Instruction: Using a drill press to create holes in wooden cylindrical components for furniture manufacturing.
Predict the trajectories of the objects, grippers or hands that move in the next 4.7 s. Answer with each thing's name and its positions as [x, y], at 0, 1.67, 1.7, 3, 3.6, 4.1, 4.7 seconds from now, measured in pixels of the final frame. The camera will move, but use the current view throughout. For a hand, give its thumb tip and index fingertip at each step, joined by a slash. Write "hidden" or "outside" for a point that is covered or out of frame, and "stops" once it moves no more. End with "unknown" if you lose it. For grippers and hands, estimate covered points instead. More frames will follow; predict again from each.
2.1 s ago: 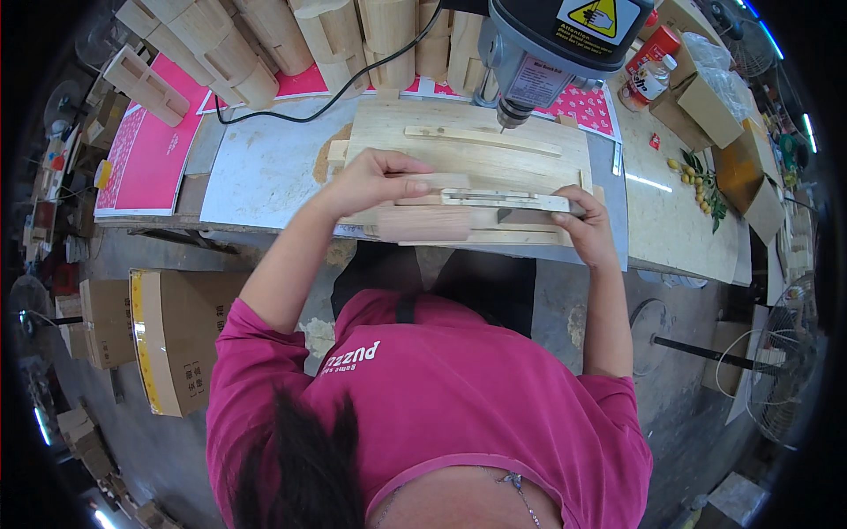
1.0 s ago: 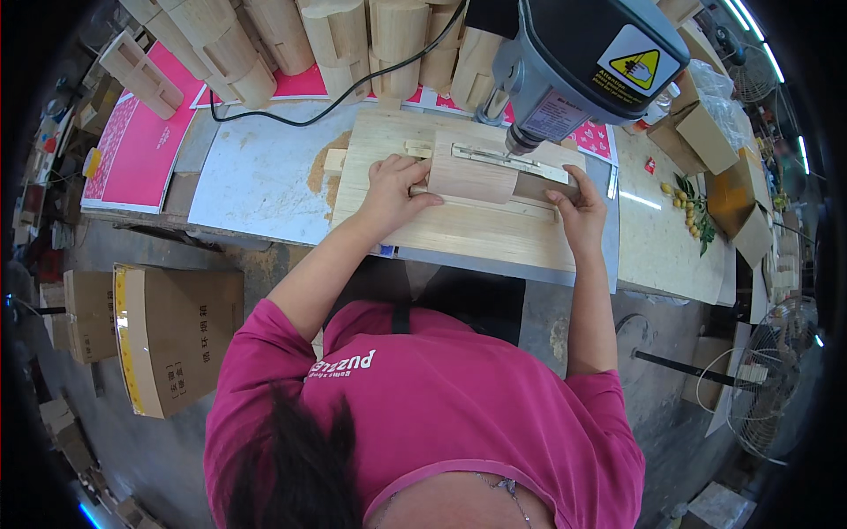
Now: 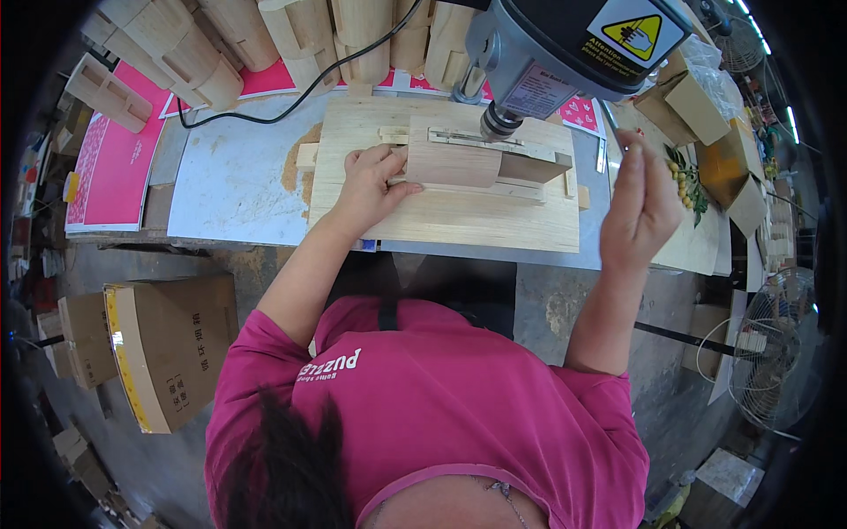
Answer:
pinkish slotted wooden cylinder: [454, 152] [489, 159] [489, 159] [338, 234] [378, 244] [451, 214] [457, 149]
wooden jig with metal guide: [498, 168] [531, 173] [532, 171] [490, 257] [490, 264] [496, 235] [502, 164]
drill press feed lever with red knob: [614, 127] [586, 135] [587, 134] hidden hidden hidden hidden
left hand: [416, 191]/[414, 154] [447, 191]/[444, 163] [447, 191]/[444, 162] [293, 218]/[302, 231] [344, 215]/[337, 238] [412, 225]/[412, 209] [422, 191]/[413, 145]
right hand: [629, 146]/[621, 138] [565, 168]/[562, 154] [572, 168]/[569, 155] [580, 256]/[577, 237] [572, 267]/[570, 244] [537, 239]/[544, 220] [540, 168]/[552, 144]

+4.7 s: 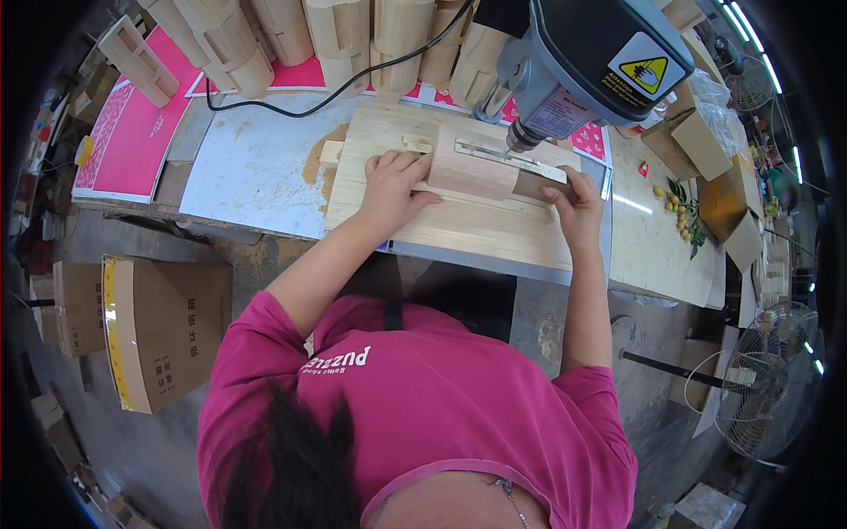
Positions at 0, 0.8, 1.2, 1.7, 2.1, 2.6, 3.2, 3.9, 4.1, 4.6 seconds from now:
pinkish slotted wooden cylinder: [474, 163] [472, 165] [471, 167] [483, 168] [502, 170] [501, 171] [503, 171] [340, 223] [358, 234] [442, 234]
wooden jig with metal guide: [513, 181] [511, 183] [510, 185] [524, 187] [540, 190] [539, 189] [541, 190] [488, 268] [474, 264] [486, 254]
drill press feed lever with red knob: hidden [671, 100] [600, 155] [664, 102] [655, 130] [595, 151] [673, 84] hidden hidden hidden
left hand: [436, 199]/[433, 155] [431, 201]/[432, 162] [428, 200]/[429, 162] [441, 202]/[443, 163] [457, 202]/[454, 167] [459, 203]/[460, 166] [470, 204]/[466, 171] [306, 198]/[313, 207] [319, 207]/[321, 227] [400, 208]/[405, 219]
right hand: [548, 188]/[561, 166] [687, 82]/[675, 76] [592, 183]/[597, 158] [689, 80]/[672, 83] [676, 107]/[665, 112] [580, 183]/[578, 165] [667, 70]/[656, 59] [566, 253]/[562, 239] [553, 263]/[553, 245] [534, 257]/[535, 241]

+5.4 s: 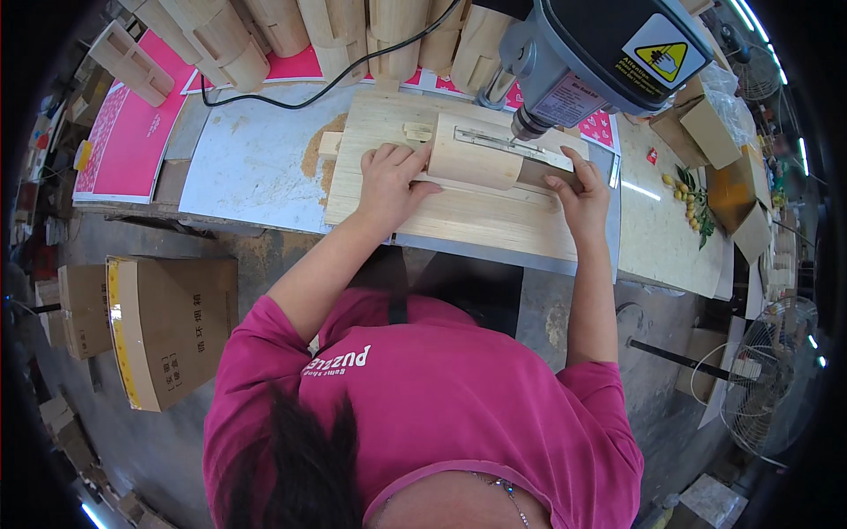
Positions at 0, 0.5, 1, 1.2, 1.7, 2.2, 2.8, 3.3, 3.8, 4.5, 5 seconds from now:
pinkish slotted wooden cylinder: [476, 153] [478, 152] [476, 152] [480, 152] [516, 160] [507, 160] [510, 160] [508, 161] [292, 209] [186, 188] [131, 155]
wooden jig with metal guide: [516, 172] [515, 172] [513, 171] [515, 172] [549, 182] [541, 179] [543, 179] [542, 178] [478, 236] [469, 224] [480, 225]
drill press feed lever with red knob: hidden [686, 66] [626, 139] [608, 138] [690, 76] [631, 138] [631, 144] [671, 74] hidden hidden hidden
left hand: [437, 191]/[432, 143] [432, 190]/[429, 146] [427, 190]/[426, 150] [430, 190]/[429, 151] [457, 191]/[459, 153] [456, 191]/[457, 157] [459, 191]/[459, 154] [476, 194]/[465, 159] [294, 218]/[280, 186] [225, 197]/[177, 181] [164, 158]/[141, 159]
right hand: [549, 178]/[564, 150] [688, 35]/[673, 24] [632, 162]/[625, 152] [586, 173]/[586, 151] [677, 31]/[672, 23] [645, 152]/[636, 151] [631, 159]/[629, 150] [629, 92]/[627, 79] [548, 242]/[554, 225] [531, 242]/[543, 219] [529, 249]/[545, 225]

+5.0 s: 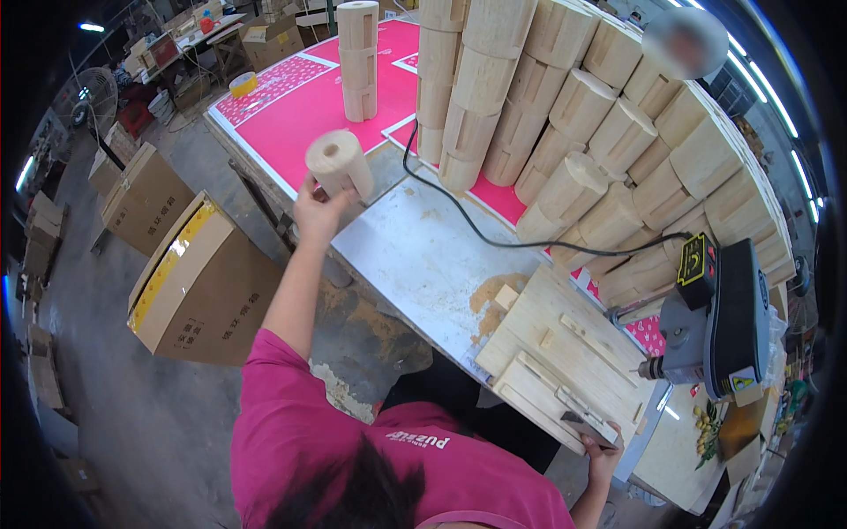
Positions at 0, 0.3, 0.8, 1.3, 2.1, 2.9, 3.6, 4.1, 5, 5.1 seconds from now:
pinkish slotted wooden cylinder: [340, 165] [322, 18] outside outside outside stops
pale slotted wooden cylinder: [572, 188] [572, 188] [572, 188] [572, 188] [572, 188] [543, 351] [540, 389] [568, 398] [592, 356] [592, 357]
wooden jig with metal guide: [559, 407] [559, 413] [558, 416] [555, 415] [552, 401] [569, 406] [573, 410] [575, 411] [607, 379] [608, 379]
left hand: [356, 191]/[329, 167] [331, 41]/[305, 30] outside outside [534, 192]/[531, 153] [545, 327]/[556, 310] [556, 377]/[561, 364] [543, 368]/[540, 351] [552, 373]/[566, 342] [550, 373]/[565, 343]
right hand: [586, 439]/[603, 426] [587, 443]/[596, 437] [583, 448]/[592, 445] [581, 447]/[591, 441] [577, 440]/[597, 425] [603, 432]/[616, 420] [610, 427]/[623, 415] [602, 427]/[620, 418] [626, 392]/[639, 384] [625, 394]/[639, 385]

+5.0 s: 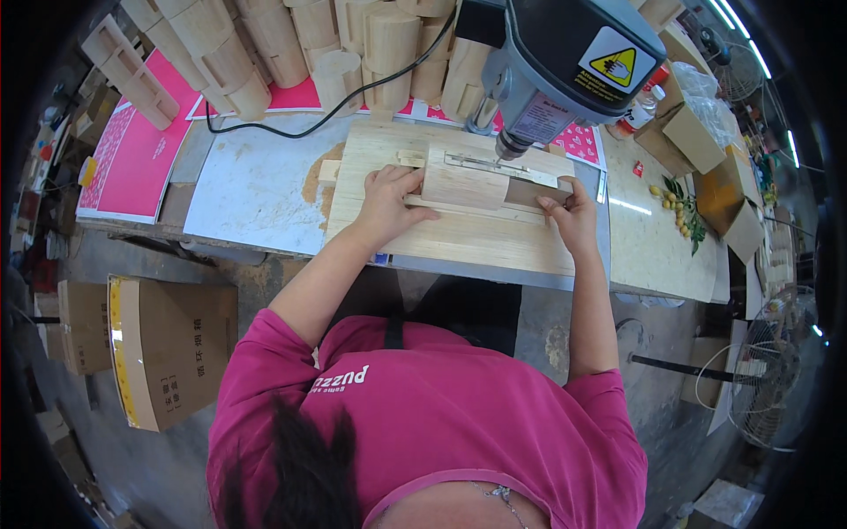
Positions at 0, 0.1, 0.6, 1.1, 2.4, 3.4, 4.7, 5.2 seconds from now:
pale slotted wooden cylinder: [466, 176] [468, 176] [467, 178] [464, 179] [485, 182] [485, 184] [381, 244] [458, 240]
wooden jig with metal guide: [504, 192] [507, 192] [504, 193] [502, 194] [521, 197] [523, 196] [488, 268] [498, 256]
drill press feed lever with red knob: [647, 86] [647, 86] [647, 86] [645, 105] [632, 105] [630, 78] [637, 86] hidden
left hand: [433, 215]/[429, 177] [432, 217]/[429, 179] [430, 213]/[426, 185] [428, 215]/[429, 179] [452, 218]/[451, 182] [460, 211]/[456, 188] [351, 208]/[352, 231] [425, 237]/[424, 233]
right hand: [541, 197]/[552, 182] [541, 200]/[553, 184] [632, 128]/[640, 108] [649, 88]/[649, 88] [644, 82]/[636, 90] [624, 30]/[625, 49] [555, 274]/[560, 255] [535, 261]/[540, 246]

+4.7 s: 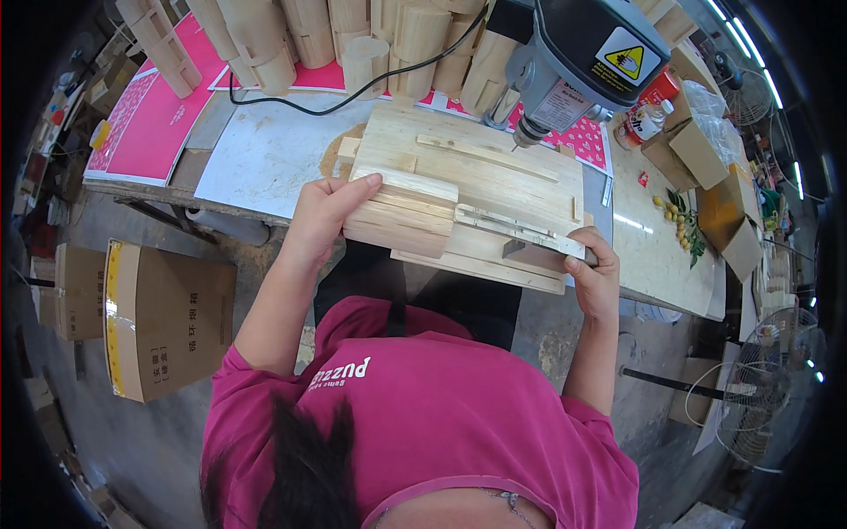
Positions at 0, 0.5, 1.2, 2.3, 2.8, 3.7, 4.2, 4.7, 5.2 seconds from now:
pale slotted wooden cylinder: [401, 210] [471, 218] [488, 165] [481, 166] [480, 167] [506, 174] [507, 174] [507, 173] [434, 202]
wooden jig with metal guide: [498, 250] [506, 242] [522, 183] [515, 186] [516, 185] [541, 193] [542, 191] [543, 192] [515, 253]
drill press feed lever with red knob: [646, 90] hidden hidden [644, 127] [595, 150] [613, 144] [607, 151] [647, 79] hidden
left hand: [373, 176]/[371, 201] [440, 213]/[438, 212] [450, 196]/[449, 158] [443, 200]/[445, 165] [443, 200]/[446, 166] [470, 201]/[470, 170] [471, 204]/[471, 171] [478, 202]/[472, 177] [401, 220]/[391, 200]
right hand: [562, 260]/[566, 243] [542, 249]/[547, 236] [550, 187]/[559, 173] [658, 114]/[651, 125] [582, 178]/[583, 162] [620, 162]/[614, 170] [600, 172]/[599, 168] [620, 93]/[625, 75] [569, 234]/[571, 223]

